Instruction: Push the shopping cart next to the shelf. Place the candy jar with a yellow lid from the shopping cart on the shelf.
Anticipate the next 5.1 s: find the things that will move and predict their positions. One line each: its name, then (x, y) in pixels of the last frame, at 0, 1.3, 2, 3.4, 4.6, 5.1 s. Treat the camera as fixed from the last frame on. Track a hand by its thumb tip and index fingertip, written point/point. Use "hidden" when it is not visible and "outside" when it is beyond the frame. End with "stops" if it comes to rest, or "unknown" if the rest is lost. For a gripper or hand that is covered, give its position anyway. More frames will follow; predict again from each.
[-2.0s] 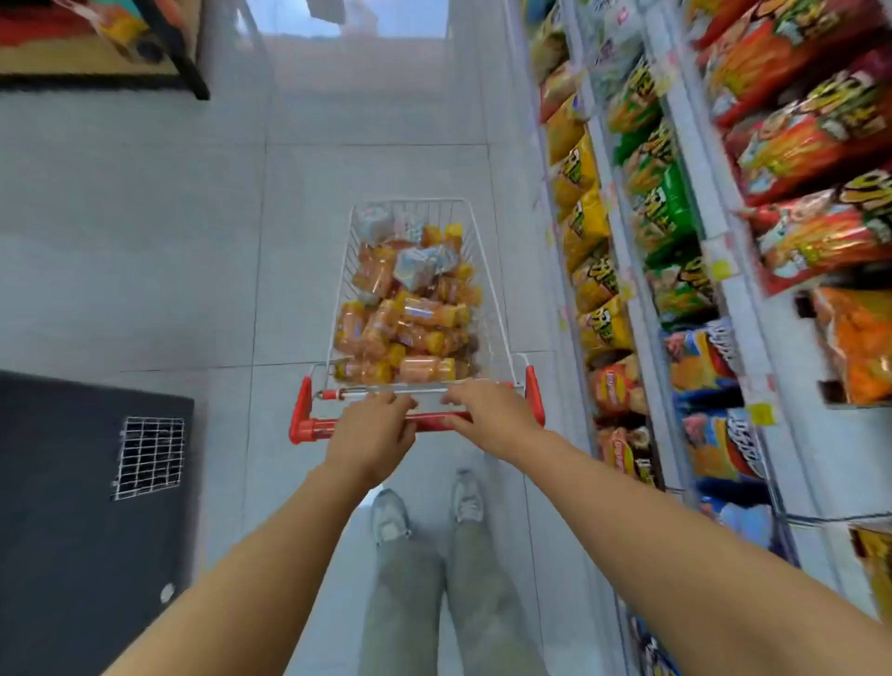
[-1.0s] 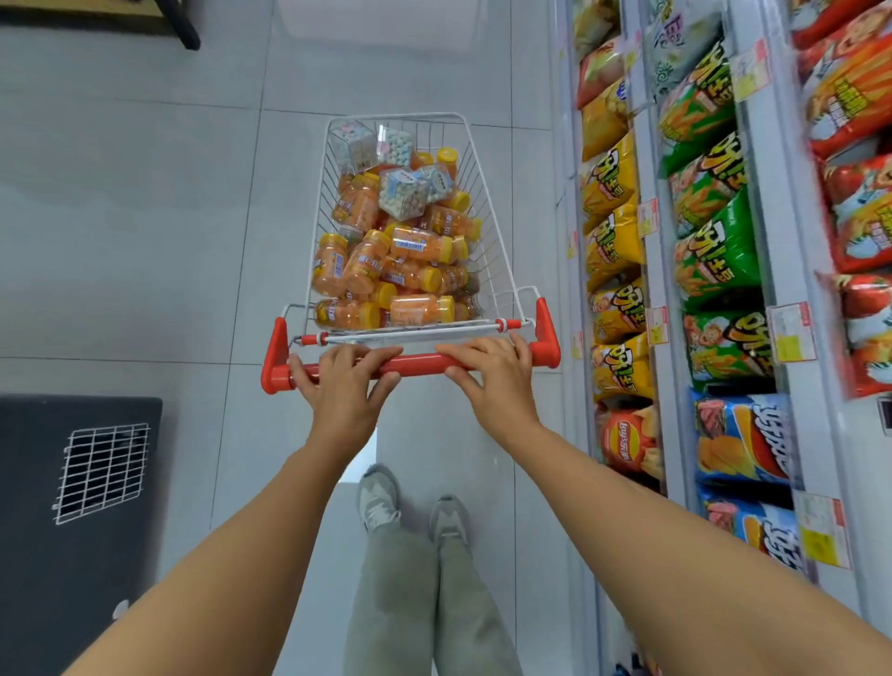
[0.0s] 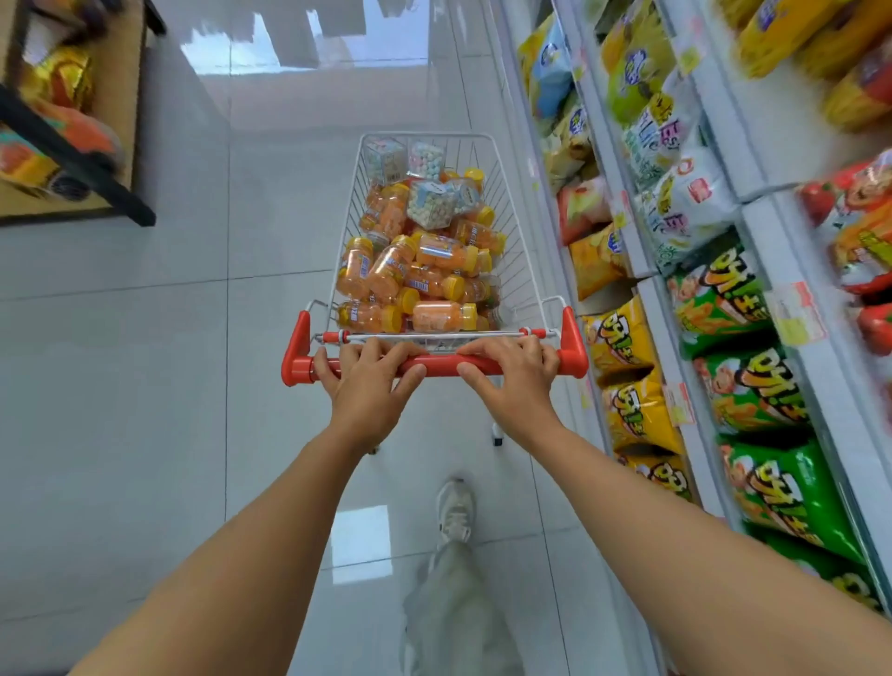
shopping cart with red handle: (429, 254) (439, 13) outside (474, 41) stops
orange candy jar with yellow lid: (446, 316) (446, 316) (446, 316) outside outside outside
left hand: (417, 354)/(419, 347) outside outside outside outside outside
right hand: (462, 357)/(459, 348) outside outside outside outside outside

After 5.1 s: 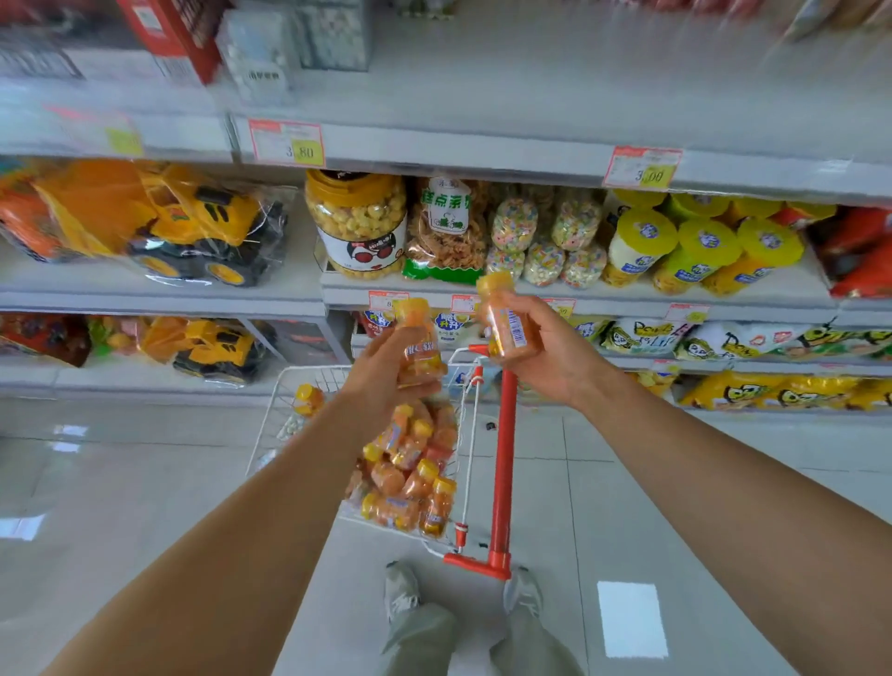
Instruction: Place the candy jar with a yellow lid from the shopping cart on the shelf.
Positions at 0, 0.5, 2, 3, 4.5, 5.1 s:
orange candy jar with yellow lid: (417, 344) (544, 171) outside (873, 3) hidden hidden
orange candy jar with yellow lid: (507, 318) (676, 146) outside outside hidden hidden
left hand: (424, 330)/(419, 327) (553, 163)/(539, 166) outside/(876, 71) (854, 38)/(830, 26) (517, 302)/(521, 299) (376, 457)/(371, 437)
right hand: (497, 298)/(482, 304) (656, 121)/(638, 126) outside (890, 35)/outside (564, 300)/(553, 293) (410, 425)/(413, 405)

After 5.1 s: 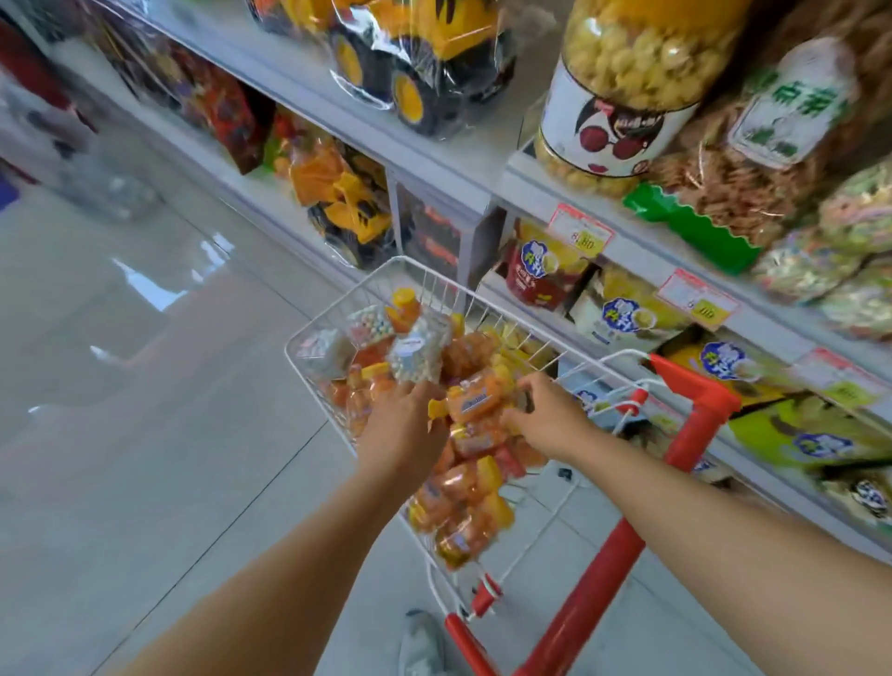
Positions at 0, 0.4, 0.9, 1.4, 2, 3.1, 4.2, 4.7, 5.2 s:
orange candy jar with yellow lid: (478, 394) (486, 381) (548, 315) hidden hidden hidden hidden hidden hidden
orange candy jar with yellow lid: (481, 435) (494, 427) (644, 342) hidden hidden hidden hidden hidden hidden
left hand: (438, 415)/(445, 387) (472, 382)/(464, 361) (572, 349)/(539, 311) unknown
right hand: (501, 406)/(517, 385) (496, 422)/(514, 397) (626, 331)/(653, 330) unknown

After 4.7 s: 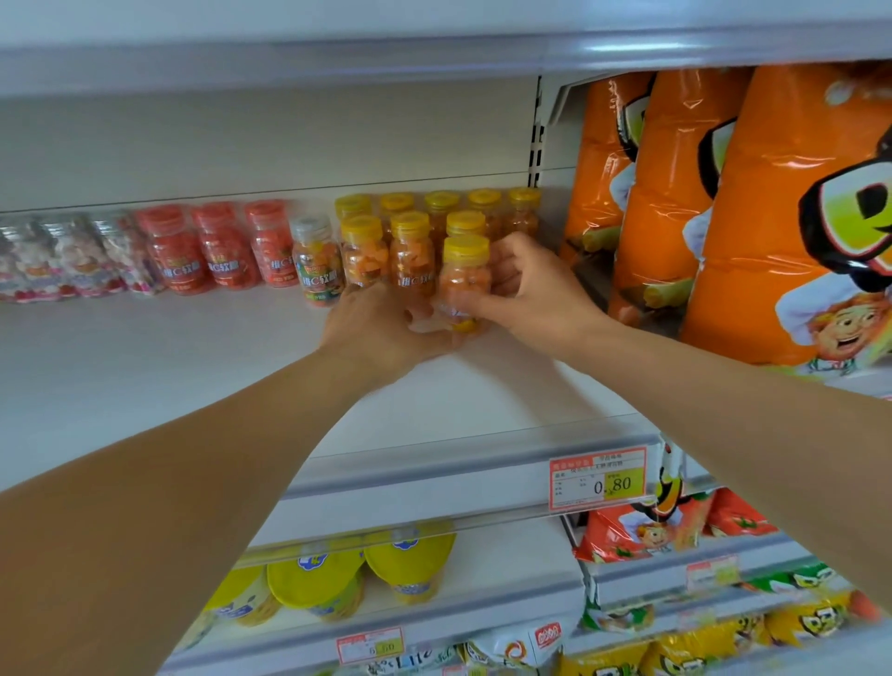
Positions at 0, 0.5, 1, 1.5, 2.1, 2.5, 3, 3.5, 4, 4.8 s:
orange candy jar with yellow lid: (464, 283) (509, 254) (505, 250) stops
orange candy jar with yellow lid: hidden hidden hidden hidden hidden hidden outside outside (32, 398) (366, 309)
orange candy jar with yellow lid: hidden hidden hidden hidden outside outside outside outside (141, 360) (471, 302)
left hand: (465, 330)/(437, 325) (462, 264)/(471, 194) (468, 266)/(474, 188) outside outside outside outside outside (84, 410)/(32, 356) (392, 334)/(362, 292)
right hand: (447, 302)/(474, 263) (496, 260)/(521, 230) (502, 252)/(525, 218) (44, 344)/(51, 369) outside outside outside outside (118, 421)/(189, 326) (449, 327)/(485, 261)

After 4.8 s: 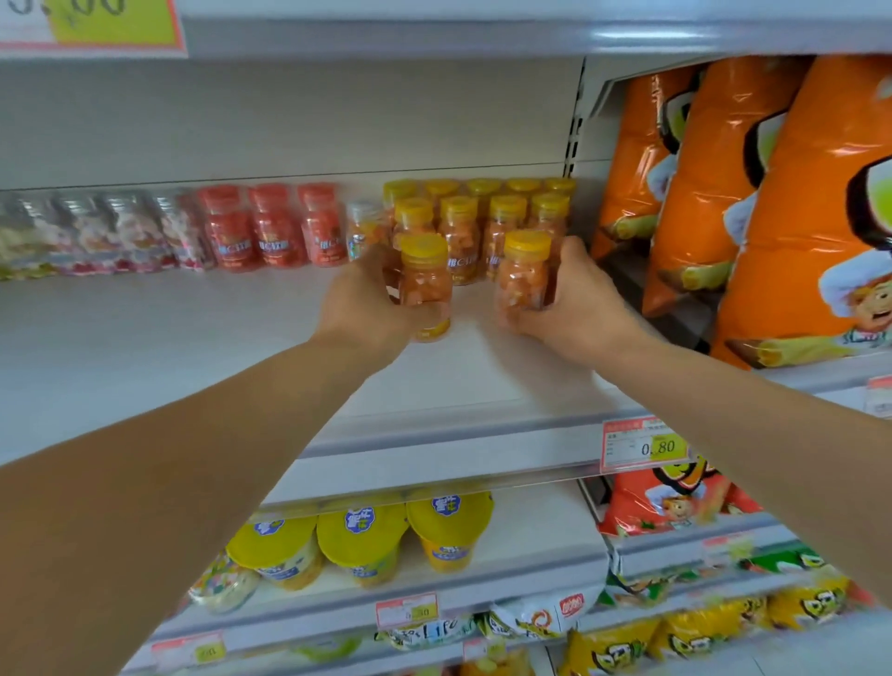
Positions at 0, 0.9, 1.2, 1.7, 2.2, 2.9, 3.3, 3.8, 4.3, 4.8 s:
orange candy jar with yellow lid: (424, 284) (503, 269) (506, 268) (508, 266) (508, 264) (507, 262) (508, 263) (436, 261) (420, 253) (420, 253)
orange candy jar with yellow lid: (523, 279) (585, 256) (584, 251) (581, 241) (577, 240) (578, 231) stops
left hand: (449, 308)/(418, 268) (524, 293)/(486, 261) (523, 273)/(482, 237) (532, 282)/(512, 198) (536, 281)/(493, 192) (532, 291)/(487, 186) (488, 294)/(439, 196) (409, 298)/(396, 213) (345, 294)/(357, 257) outside
right hand: (500, 303)/(533, 242) (582, 235)/(589, 202) (582, 229)/(604, 197) (599, 231)/(606, 186) (592, 246)/(584, 194) (554, 287)/(563, 254) (494, 275)/(506, 252) (425, 293)/(448, 254) (420, 263)/(437, 244) outside

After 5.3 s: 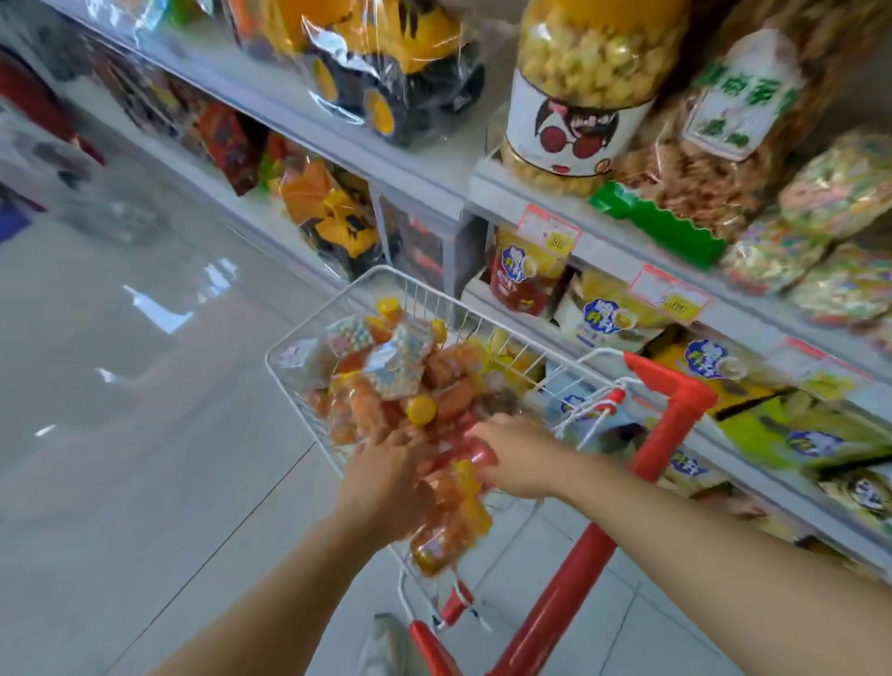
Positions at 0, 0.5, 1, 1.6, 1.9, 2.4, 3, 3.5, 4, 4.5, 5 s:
orange candy jar with yellow lid: (449, 484) (452, 449) (394, 422) outside hidden hidden hidden hidden hidden hidden hidden
orange candy jar with yellow lid: (449, 537) (449, 537) (446, 526) outside hidden hidden hidden hidden hidden hidden hidden
left hand: (426, 475)/(442, 440) (456, 475)/(447, 422) (414, 445)/(388, 432) (857, 158)/(886, 159) unknown
right hand: (469, 466)/(468, 437) (440, 433)/(451, 429) (457, 524)/(465, 498) outside unknown

